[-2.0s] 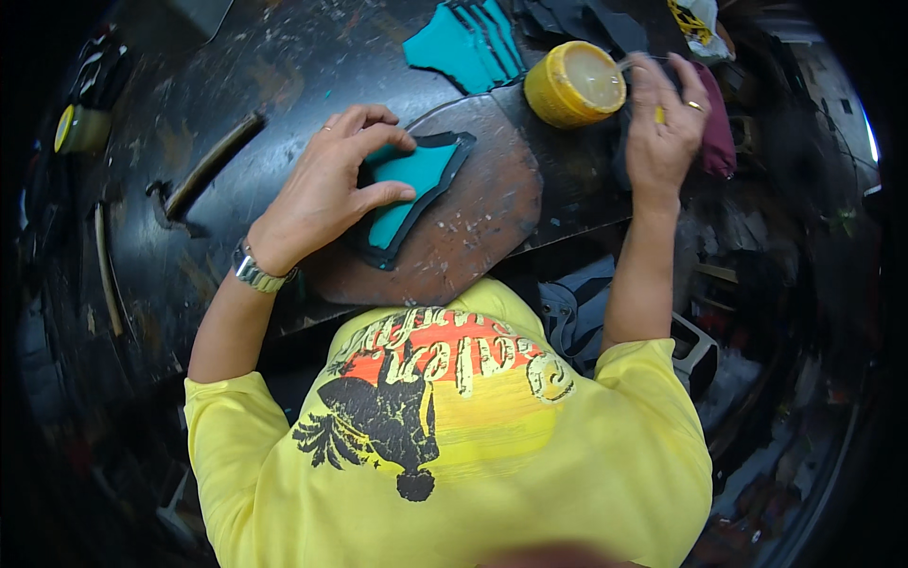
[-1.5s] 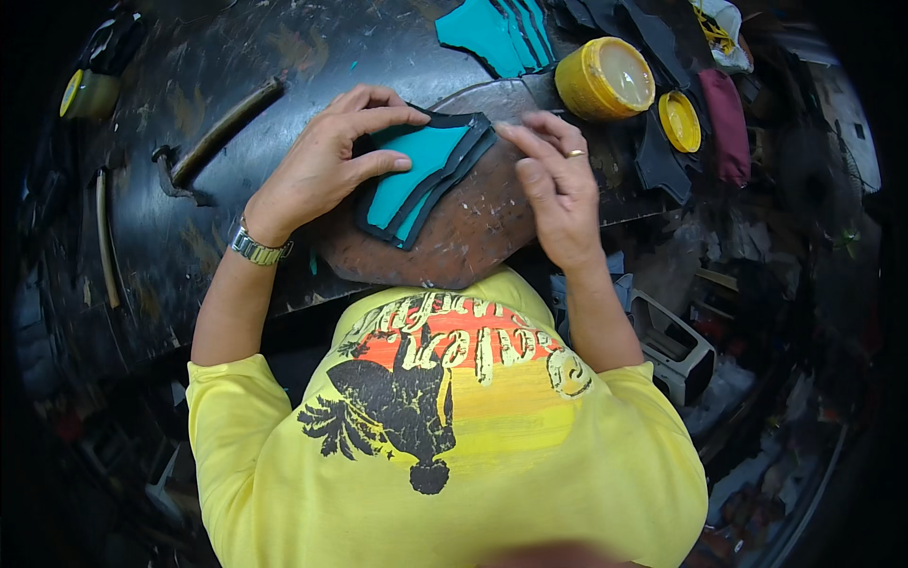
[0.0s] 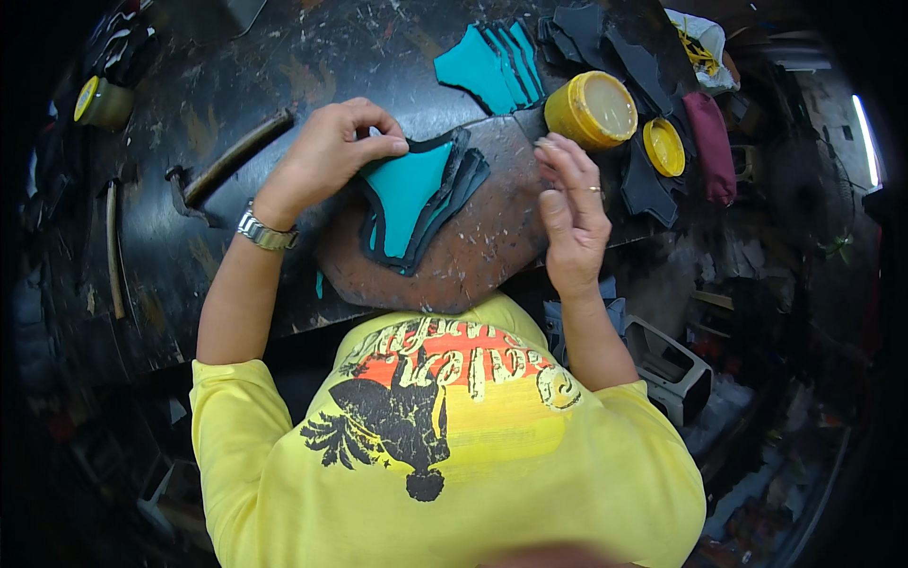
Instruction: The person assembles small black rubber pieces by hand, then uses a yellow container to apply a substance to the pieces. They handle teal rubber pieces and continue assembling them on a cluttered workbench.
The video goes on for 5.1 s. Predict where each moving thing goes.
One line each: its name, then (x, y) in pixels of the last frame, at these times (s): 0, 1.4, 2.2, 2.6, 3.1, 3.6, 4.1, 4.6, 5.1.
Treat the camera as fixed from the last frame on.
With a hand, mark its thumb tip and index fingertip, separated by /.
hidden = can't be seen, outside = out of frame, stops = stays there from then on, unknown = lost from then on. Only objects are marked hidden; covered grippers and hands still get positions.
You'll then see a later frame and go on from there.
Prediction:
teal rubber piece with black edging: (406, 185) (463, 81) stops
teal rubber piece with black edging: hidden (413, 192) (413, 192) (413, 192) (402, 176) (427, 69) (433, 91) stops
left hand: (402, 142)/(397, 136) (418, 188)/(421, 154) (412, 177)/(420, 144) (408, 175)/(414, 135) (396, 136)/(402, 122) (406, 46)/(406, 40) (414, 178)/(418, 138) (395, 190)/(409, 159) (419, 203)/(413, 154)
right hand: (537, 192)/(543, 148) (536, 184)/(541, 165) (462, 226)/(447, 183) (454, 213)/(462, 160) (553, 184)/(549, 149) (577, 164)/(571, 136) (633, 108)/(635, 103) (495, 195)/(488, 168) (460, 249)/(450, 204)

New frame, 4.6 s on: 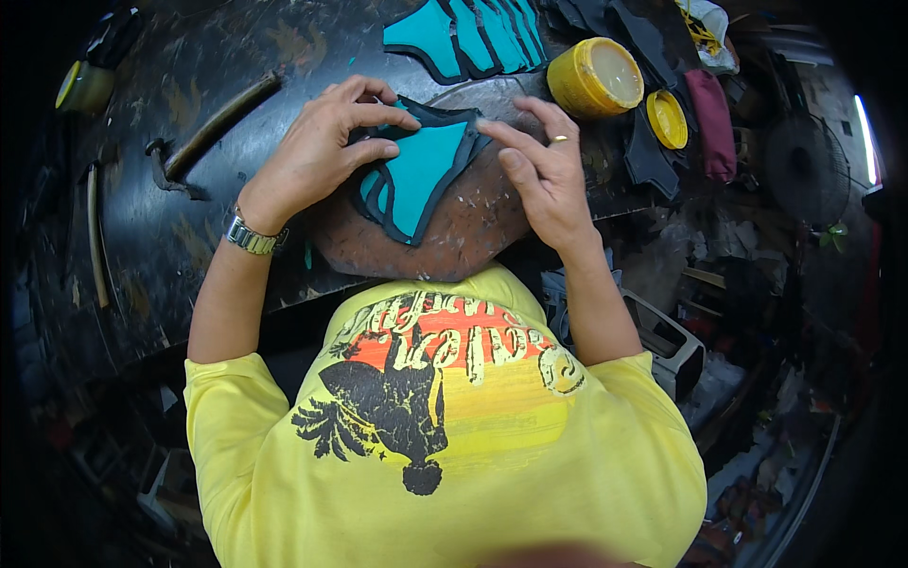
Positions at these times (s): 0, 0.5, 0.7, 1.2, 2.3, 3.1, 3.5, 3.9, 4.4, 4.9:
teal rubber piece with black edging: (421, 169) (421, 169) (421, 169) (421, 169) (411, 37) (404, 46) stops
left hand: (389, 153)/(404, 121) (415, 166)/(409, 115) (415, 168)/(411, 113) (410, 155)/(405, 116) (402, 54)/(384, 33) (422, 159)/(431, 106) (405, 122)/(397, 115) (408, 111)/(400, 103) (408, 113)/(400, 106) (406, 118)/(397, 110)
right hand: (496, 158)/(488, 130) (457, 215)/(447, 167) (475, 199)/(460, 161) (456, 238)/(445, 183) (636, 76)/(640, 67) (500, 159)/(496, 129) (493, 153)/(489, 113) (452, 166)/(459, 109) (461, 180)/(458, 126) (467, 222)/(458, 170)

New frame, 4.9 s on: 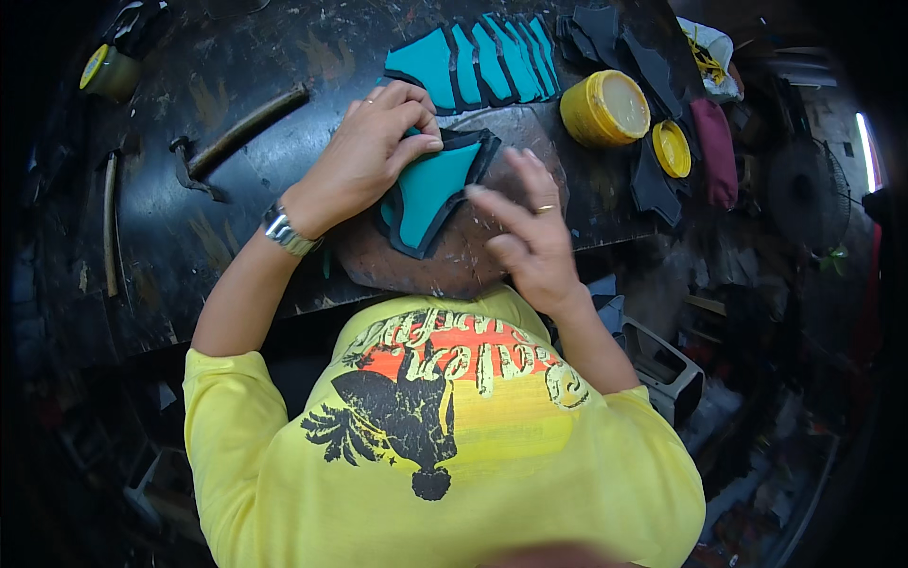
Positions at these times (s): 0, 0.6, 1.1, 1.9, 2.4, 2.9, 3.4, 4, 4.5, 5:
teal rubber piece with black edging: (433, 183) (406, 62) stops
teal rubber piece with black edging: hidden (425, 183) (425, 183) (425, 183) (425, 183) (401, 98) (376, 63) stops
left hand: (428, 140)/(419, 132) (391, 30)/(381, 30) (423, 164)/(427, 121) (410, 169)/(423, 133) (413, 167)/(421, 130) (380, 72)/(384, 72) (374, 34)/(362, 15) (414, 172)/(427, 129) (418, 168)/(430, 127) (417, 163)/(422, 128)
right hand: (481, 243)/(475, 193) (615, 146)/(614, 129) (639, 113)/(651, 106) (459, 219)/(455, 165) (464, 201)/(465, 143) (535, 195)/(536, 150) (629, 129)/(632, 110) (590, 161)/(602, 152) (462, 214)/(472, 153) (466, 209)/(471, 152)

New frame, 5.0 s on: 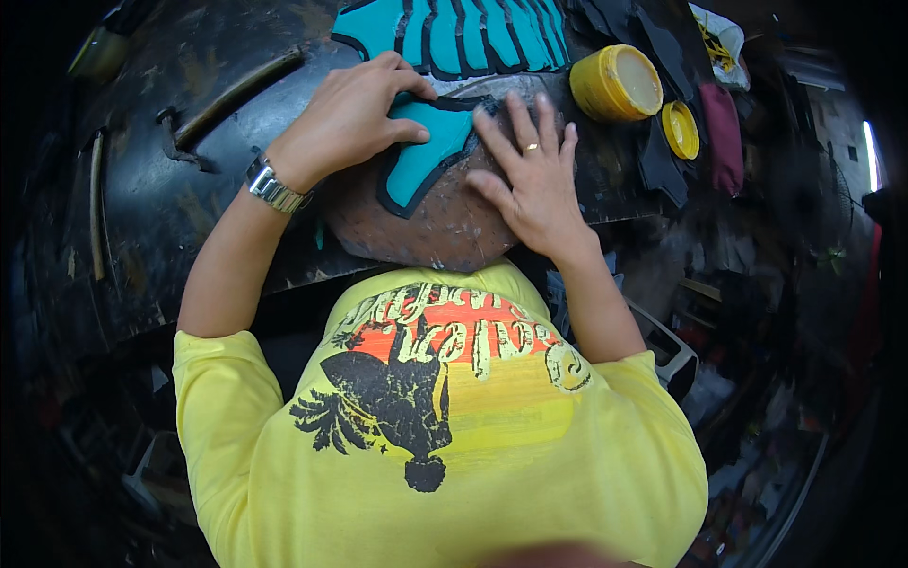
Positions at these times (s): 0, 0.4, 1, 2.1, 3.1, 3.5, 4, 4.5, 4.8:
teal rubber piece with black edging: (428, 145) (410, 74) (367, 26) stops
teal rubber piece with black edging: hidden (426, 142) (426, 142) (426, 142) (336, 36) stops
thick wooden-handled hammer: (230, 99) (230, 99) (230, 99) (230, 99) (230, 99) (224, 96) (264, 164) (544, 168) (736, 166)
left hand: (417, 129)/(423, 93) (388, 43)/(387, 43) (363, 10)/outside (420, 130)/(423, 97) (320, 13)/(325, 4) (287, 76)/(284, 32) (262, 191)/(274, 153) (500, 278)/(555, 268) (422, 181)/(463, 152)
right hand: (467, 179)/(475, 119) (543, 167)/(540, 128) (644, 91)/(651, 80) (460, 189)/(456, 138) (512, 154)/(515, 111) (506, 156)/(520, 104) (442, 184)/(485, 90) (550, 177)/(591, 91) (720, 179)/(779, 169)

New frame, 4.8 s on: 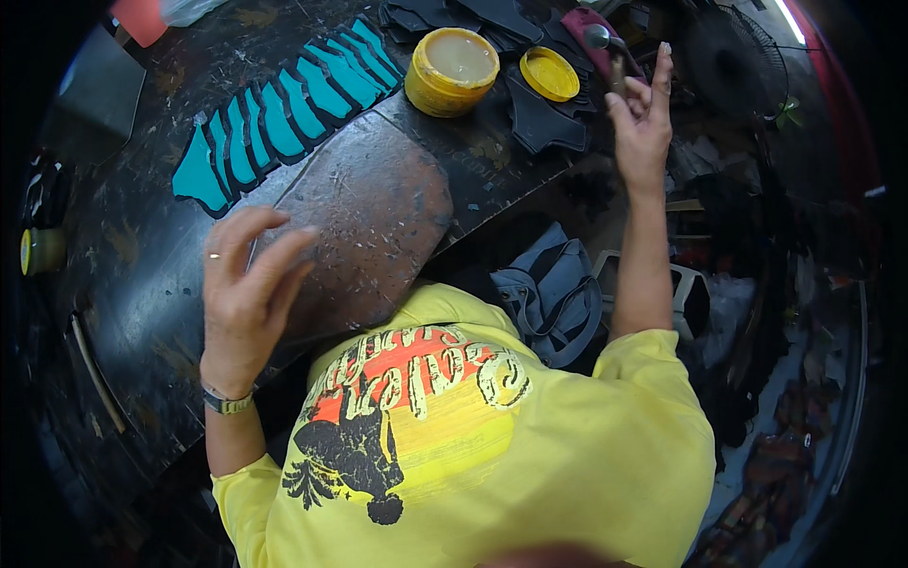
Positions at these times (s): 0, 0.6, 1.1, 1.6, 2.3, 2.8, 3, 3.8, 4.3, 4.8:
thick wooden-handled hammer: (619, 77) (612, 94) (608, 104) stops
left hand: (301, 265)/(310, 230) (268, 237)/(265, 209) (492, 226)/(483, 164) (530, 122)/(482, 101) (441, 149)/(450, 131) (364, 80)/(375, 69) (382, 50)/(387, 40) (402, 1)/outside (529, 151)/(488, 110) (543, 118)/(500, 95)
right hand: (610, 99)/(662, 52) (572, 55)/(575, 34) (559, 119)/(593, 92) (552, 118)/(594, 81) (498, 36)/outside (498, 32)/outside (499, 34)/outside (529, 40)/outside (538, 151)/(561, 94) (550, 139)/(580, 92)

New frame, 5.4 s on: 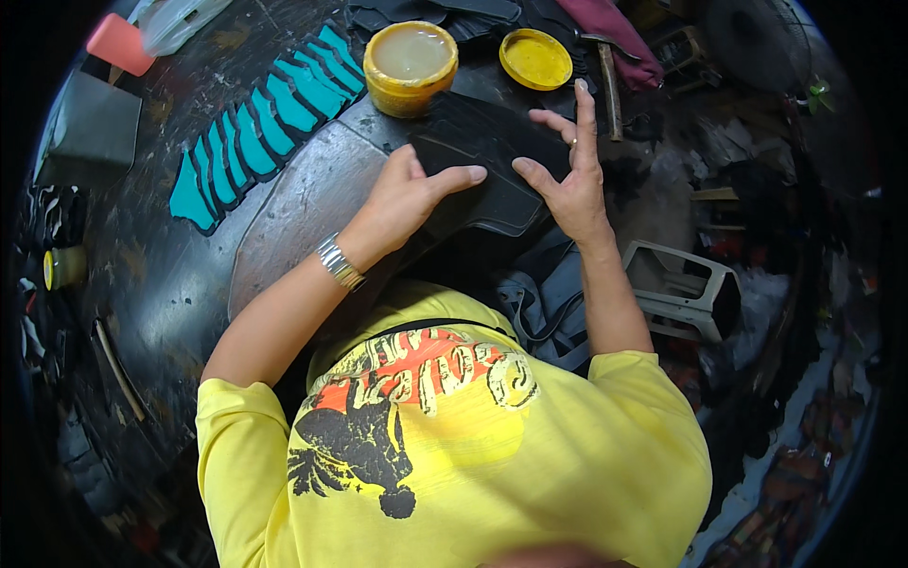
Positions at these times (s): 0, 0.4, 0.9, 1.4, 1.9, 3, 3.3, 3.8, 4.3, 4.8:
stack of black-backed teal rubber pieces: (482, 170) (349, 217) (296, 281) (282, 239) (281, 245) (270, 247) (272, 255) stops
yellow container lid: (535, 60) (535, 60) (535, 60) (535, 60) (535, 60) (536, 59) (506, 62) (497, 71) (484, 134) (484, 134)
left hand: (482, 171)/(464, 167) (376, 227)/(347, 177) (272, 259)/(272, 205) (277, 252)/(234, 214) (280, 253)/(249, 216) (288, 236)/(264, 195) (309, 238)/(289, 195) (297, 247)/(282, 195) (282, 255)/(270, 205) (295, 256)/(264, 205)
right hand: (508, 164)/(578, 80) (395, 227)/(399, 100) (314, 233)/(240, 245) (382, 163)/(375, 117) (434, 40)/(437, 30) (525, 82)/(573, 21) (517, 122)/(560, 52) (526, 84)/(552, 25) (528, 79)/(584, 16) (504, 71)/outside

